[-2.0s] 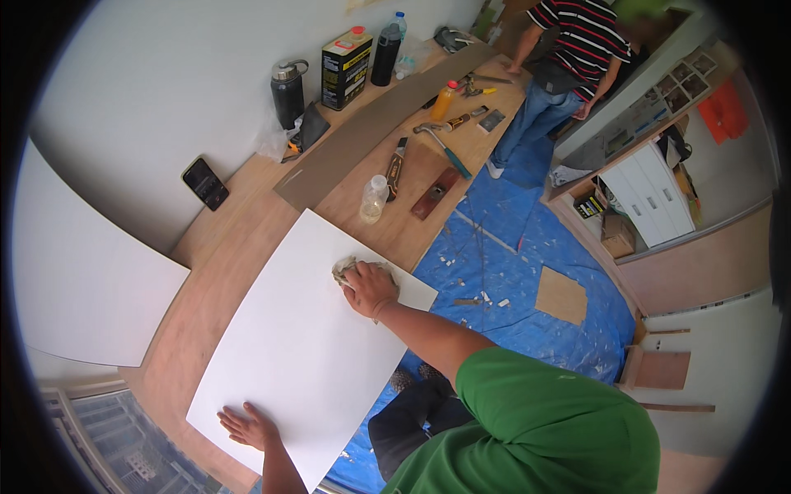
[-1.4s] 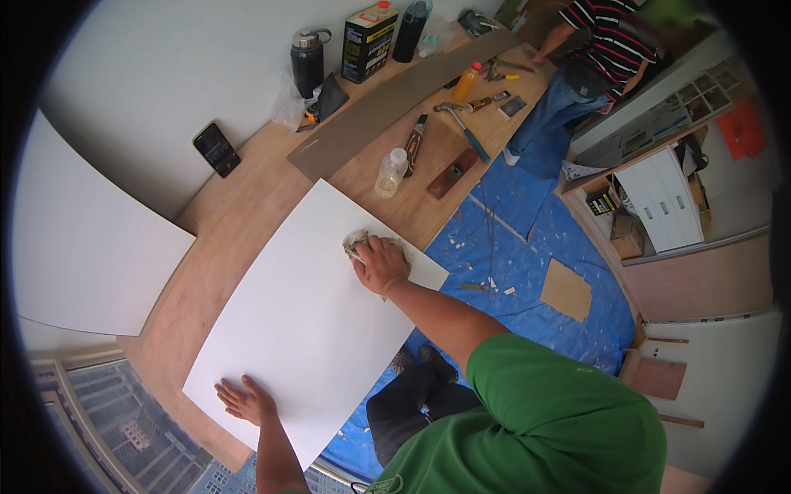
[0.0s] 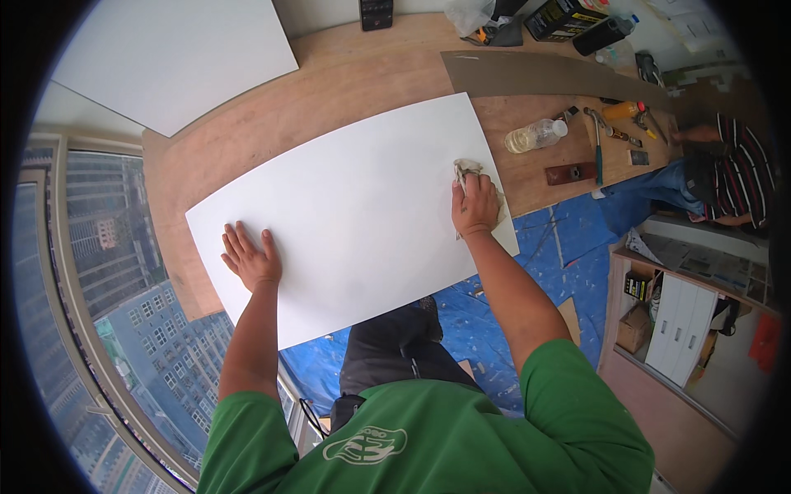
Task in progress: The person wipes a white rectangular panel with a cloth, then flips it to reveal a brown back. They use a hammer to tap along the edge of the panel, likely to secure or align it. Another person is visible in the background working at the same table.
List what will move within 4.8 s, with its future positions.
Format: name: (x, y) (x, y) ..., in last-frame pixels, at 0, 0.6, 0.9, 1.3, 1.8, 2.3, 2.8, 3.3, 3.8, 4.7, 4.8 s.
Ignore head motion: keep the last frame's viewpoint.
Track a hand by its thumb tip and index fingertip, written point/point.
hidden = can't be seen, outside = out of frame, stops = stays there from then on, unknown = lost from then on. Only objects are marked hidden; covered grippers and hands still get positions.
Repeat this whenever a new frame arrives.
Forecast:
crumpled off-white cloth: (470, 177) (470, 174) (468, 124) (433, 113) (468, 100) (469, 102) (465, 112) (464, 209) stops
right hand: (454, 186)/(465, 183) (457, 180)/(466, 178) (458, 126)/(467, 125) (418, 100)/(425, 95) (450, 88)/(456, 82) (454, 92)/(459, 86) (454, 101)/(461, 97) (454, 221)/(461, 211) stops

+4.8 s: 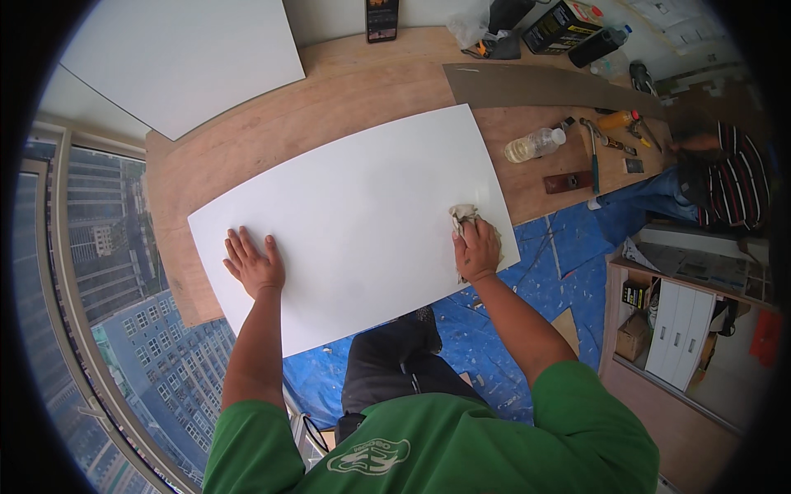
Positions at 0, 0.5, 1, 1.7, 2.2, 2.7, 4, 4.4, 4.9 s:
crumpled off-white cloth: (466, 221) (466, 221) (466, 221) (466, 222) (465, 221) (467, 219) (483, 116) (465, 117) (470, 118)
right hand: (455, 236)/(463, 226) (455, 235)/(464, 226) (456, 236)/(463, 228) (455, 235)/(463, 226) (455, 235)/(463, 227) (458, 230)/(464, 223) (458, 109)/(452, 89) (444, 111)/(442, 95) (450, 109)/(449, 94)

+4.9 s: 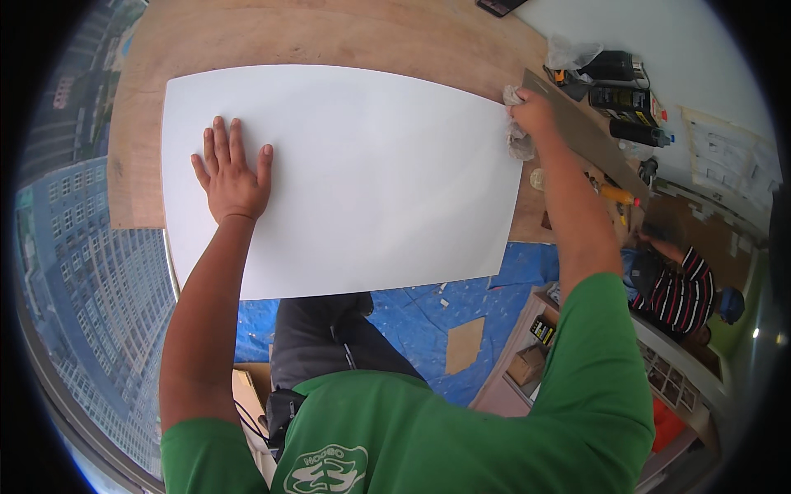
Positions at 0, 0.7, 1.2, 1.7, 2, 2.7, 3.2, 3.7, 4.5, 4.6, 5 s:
crumpled off-white cloth: (517, 126) (510, 123) (493, 121) (451, 112) (505, 124) (516, 128) (331, 91) (512, 113) (409, 98) (410, 96) (520, 124)
right hand: (504, 108)/(510, 93) (503, 104)/(510, 90) (491, 101)/(498, 86) (456, 89)/(459, 74) (496, 101)/(502, 89) (513, 106)/(522, 98) (340, 68)/(338, 53) (505, 101)/(512, 86) (415, 93)/(418, 79) (408, 93)/(412, 80) (519, 129)/(518, 117)

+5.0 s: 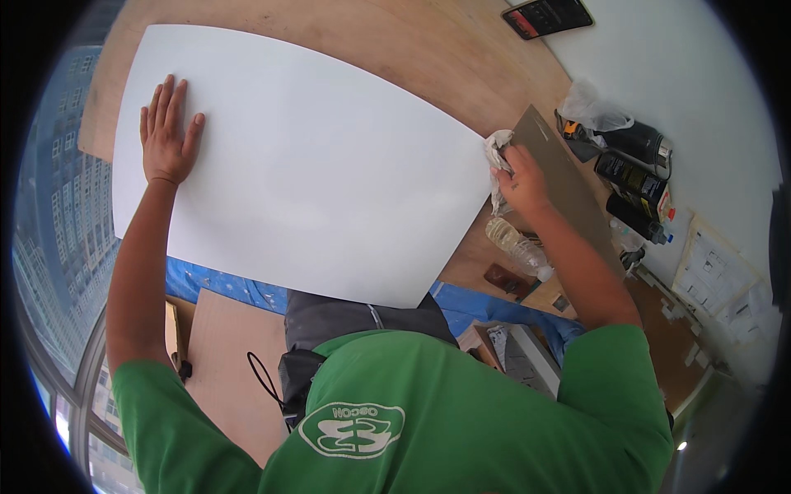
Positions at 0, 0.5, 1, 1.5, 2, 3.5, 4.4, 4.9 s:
crumpled off-white cloth: (499, 164) (428, 145) (433, 109) (462, 126) (474, 138) (206, 16) (194, 15) (198, 11)
right hand: (496, 169)/(501, 156) (429, 156)/(425, 134) (430, 109)/(434, 93) (452, 122)/(456, 105) (460, 126)/(459, 105) (177, 17)/(183, 6) (173, 3)/outside outside

